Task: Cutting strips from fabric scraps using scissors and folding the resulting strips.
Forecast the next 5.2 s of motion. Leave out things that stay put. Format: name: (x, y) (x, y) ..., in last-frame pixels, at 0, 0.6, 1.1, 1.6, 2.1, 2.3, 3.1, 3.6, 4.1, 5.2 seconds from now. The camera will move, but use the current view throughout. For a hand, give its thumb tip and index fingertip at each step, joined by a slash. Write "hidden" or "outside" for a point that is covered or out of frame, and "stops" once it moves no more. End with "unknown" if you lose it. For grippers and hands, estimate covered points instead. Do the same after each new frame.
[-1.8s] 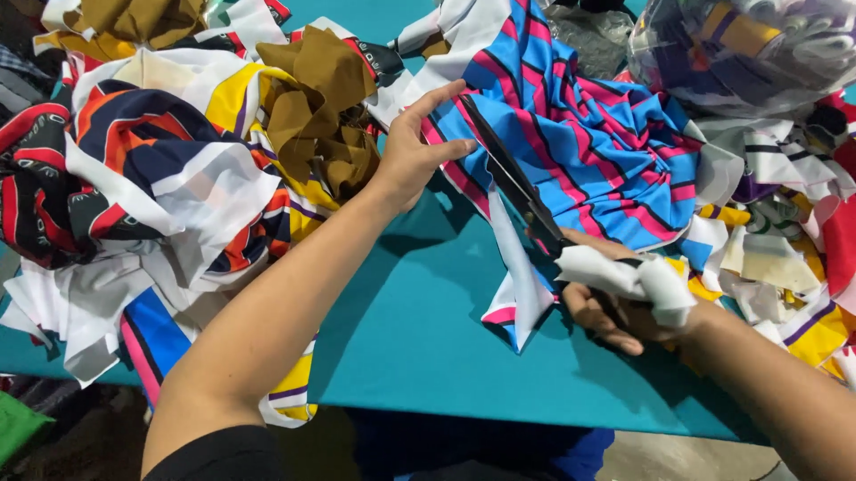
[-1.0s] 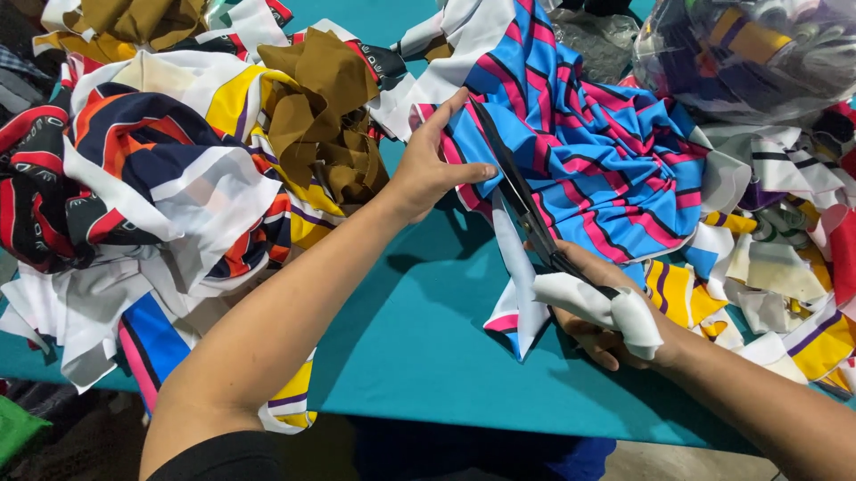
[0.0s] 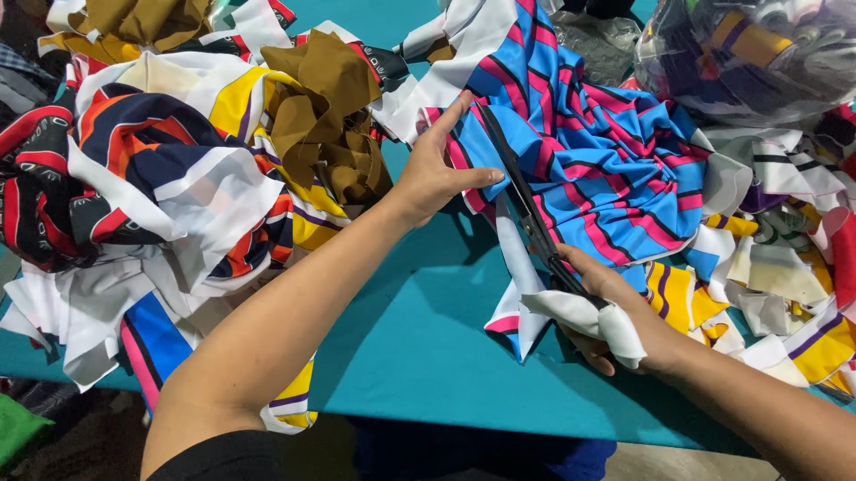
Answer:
left hand: (496, 172)/(470, 94) (485, 154)/(474, 88) (497, 171)/(480, 92) (500, 165)/(472, 91) (502, 171)/(472, 91) (501, 172)/(472, 92) (480, 138)/(477, 91) (497, 163)/(476, 88) stops
right hand: (572, 316)/(550, 246) (578, 317)/(556, 247) (591, 306)/(554, 249) (589, 291)/(554, 249) (586, 302)/(555, 249) (583, 316)/(546, 249) (558, 305)/(537, 252) (587, 321)/(548, 255) (561, 305)/(541, 250) (572, 308)/(561, 246)

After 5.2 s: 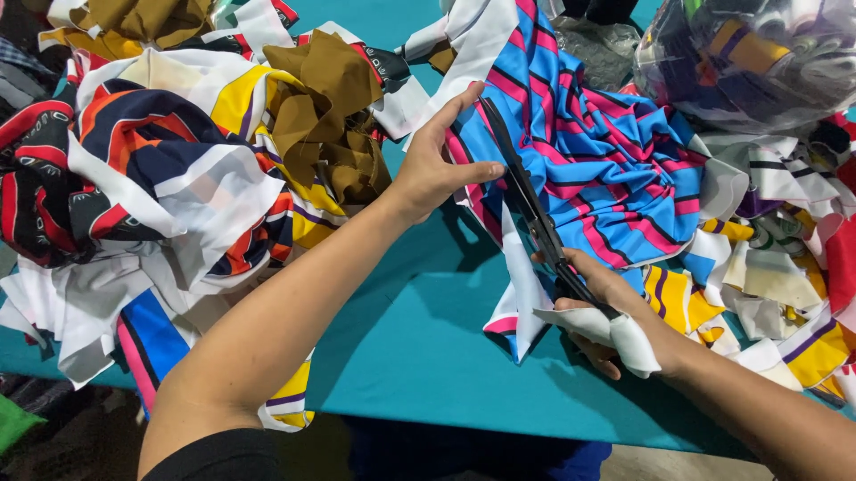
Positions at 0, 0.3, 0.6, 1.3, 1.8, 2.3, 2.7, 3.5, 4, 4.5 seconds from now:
left hand: (498, 166)/(482, 87) (501, 169)/(484, 86) (488, 138)/(484, 86) (507, 169)/(482, 89) (508, 173)/(485, 88) (491, 144)/(484, 85) (497, 162)/(481, 85) (489, 147)/(481, 81) (507, 169)/(480, 85) (508, 173)/(480, 85)
right hand: (571, 309)/(561, 248) (560, 308)/(541, 250) (559, 304)/(539, 250) (565, 305)/(542, 254) (562, 308)/(550, 248) (562, 306)/(555, 249) (564, 308)/(544, 252) (558, 308)/(559, 247) (574, 333)/(551, 256) (561, 309)/(541, 251)

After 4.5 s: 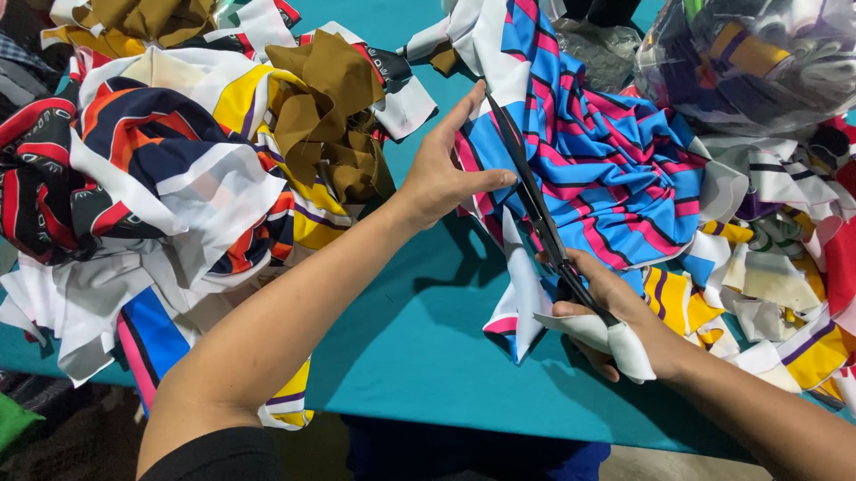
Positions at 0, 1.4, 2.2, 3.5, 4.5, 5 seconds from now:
large black scissors: (546, 231) (548, 231) (548, 232) (639, 88) (596, 164) (603, 134)
blue and pink striped fabric: (595, 152) (596, 154) (596, 155) (560, 157) (565, 150) (565, 150)
blue and pink fabric strip: (520, 285) (520, 286) (520, 286) (524, 282) (516, 347) (504, 304)
left hand: (509, 174)/(482, 86) (508, 164)/(486, 89) (514, 171)/(483, 90) (465, 127)/(454, 79) (544, 334)/(528, 340) (474, 177)/(510, 183)
right hand: (561, 310)/(542, 251) (568, 307)/(546, 248) (560, 311)/(541, 251) (609, 198)/(669, 109) (581, 230)/(614, 159) (604, 200)/(626, 142)

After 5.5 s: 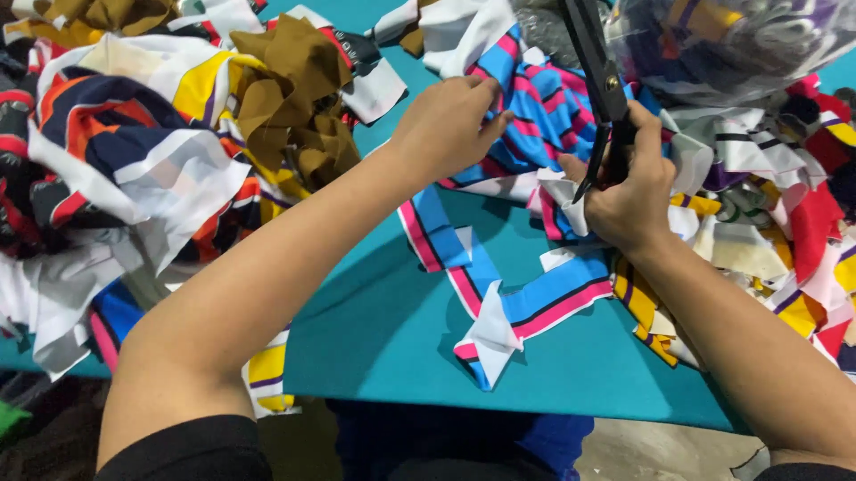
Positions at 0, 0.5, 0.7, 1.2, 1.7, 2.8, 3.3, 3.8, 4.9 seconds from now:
large black scissors: (609, 91) (607, 108) (568, 107) (538, 117) (551, 108) (513, 138) (521, 131) (522, 126) (502, 81)
blue and pink striped fabric: (542, 114) (553, 136) (546, 140) (587, 104) (585, 104) (568, 118) (584, 115) (582, 109) (575, 98)
left hand: (509, 113)/(491, 104) (553, 109)/(557, 98) (480, 114)/(470, 99) (435, 122)/(406, 101) (421, 105)/(413, 113) (429, 135)/(432, 122) (419, 129)/(439, 127) (415, 131)/(440, 127) (410, 139)/(434, 118)
right hand: (560, 158)/(618, 105) (554, 176)/(612, 114) (540, 180)/(572, 111) (552, 186)/(569, 118) (560, 177)/(585, 113) (526, 202)/(541, 144) (538, 198)/(544, 142) (533, 193)/(549, 135) (484, 157)/(517, 97)

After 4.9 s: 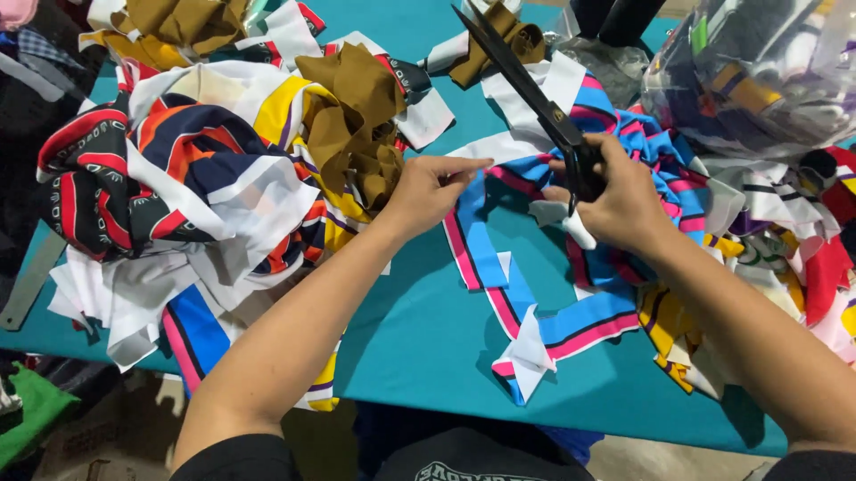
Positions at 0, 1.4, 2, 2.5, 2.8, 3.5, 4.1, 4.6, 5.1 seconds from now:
large black scissors: (559, 126) (523, 240) stops
blue and pink striped fabric: (631, 154) (624, 180) stops
blue and pink fabric strip: (508, 302) (499, 277) stops
left hand: (468, 170)/(493, 155) (481, 181)/(471, 114) (489, 190)/(458, 105) (493, 195)/(460, 109) (493, 192)/(458, 108) (489, 188)/(460, 111) (456, 138)/(456, 140) (455, 143)/(474, 137) (462, 147)/(480, 144)
right hand: (536, 193)/(570, 140) (561, 298)/(525, 264) (539, 296)/(508, 261) (526, 302)/(507, 264) (525, 299)/(508, 267) (520, 299)/(509, 265) (524, 299)/(510, 259) (515, 305)/(502, 263) (525, 301)/(505, 268)

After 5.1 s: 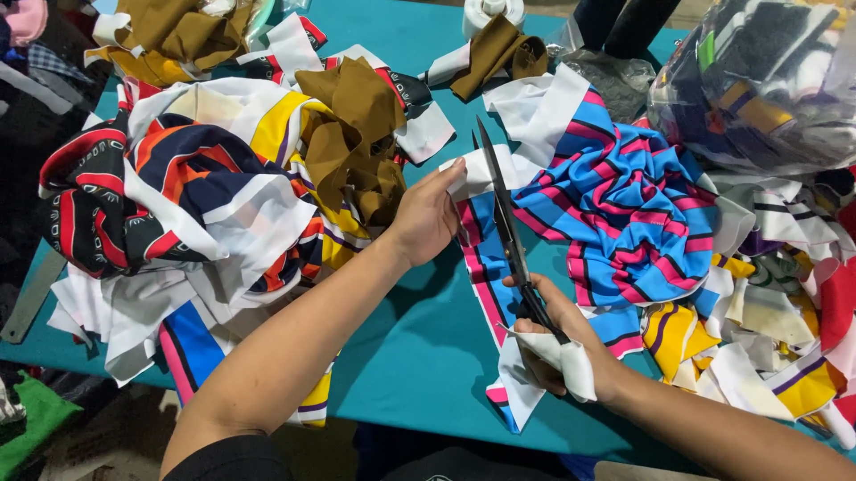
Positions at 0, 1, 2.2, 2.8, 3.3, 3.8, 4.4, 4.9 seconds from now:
large black scissors: (515, 259) (516, 262) (578, 191) (585, 202) stops
blue and pink striped fabric: (621, 198) (621, 199) (627, 176) stops
blue and pink fabric strip: (495, 294) (495, 295) (502, 300) (511, 315) (503, 273) (556, 253) (547, 294) (545, 288)
left hand: (458, 165)/(478, 160) (468, 172)/(485, 170) (511, 234)/(506, 221) (541, 277)/(532, 265) (485, 189)/(470, 198) (418, 137)/(410, 153) (521, 264)/(543, 269) (504, 235)/(525, 240)
right hand: (520, 325)/(502, 288) (515, 322)/(500, 288) (600, 260)/(600, 183) (531, 303)/(549, 211) (479, 309)/(490, 313) (614, 326)/(608, 333) (546, 322)/(520, 264) (552, 323)/(519, 275)

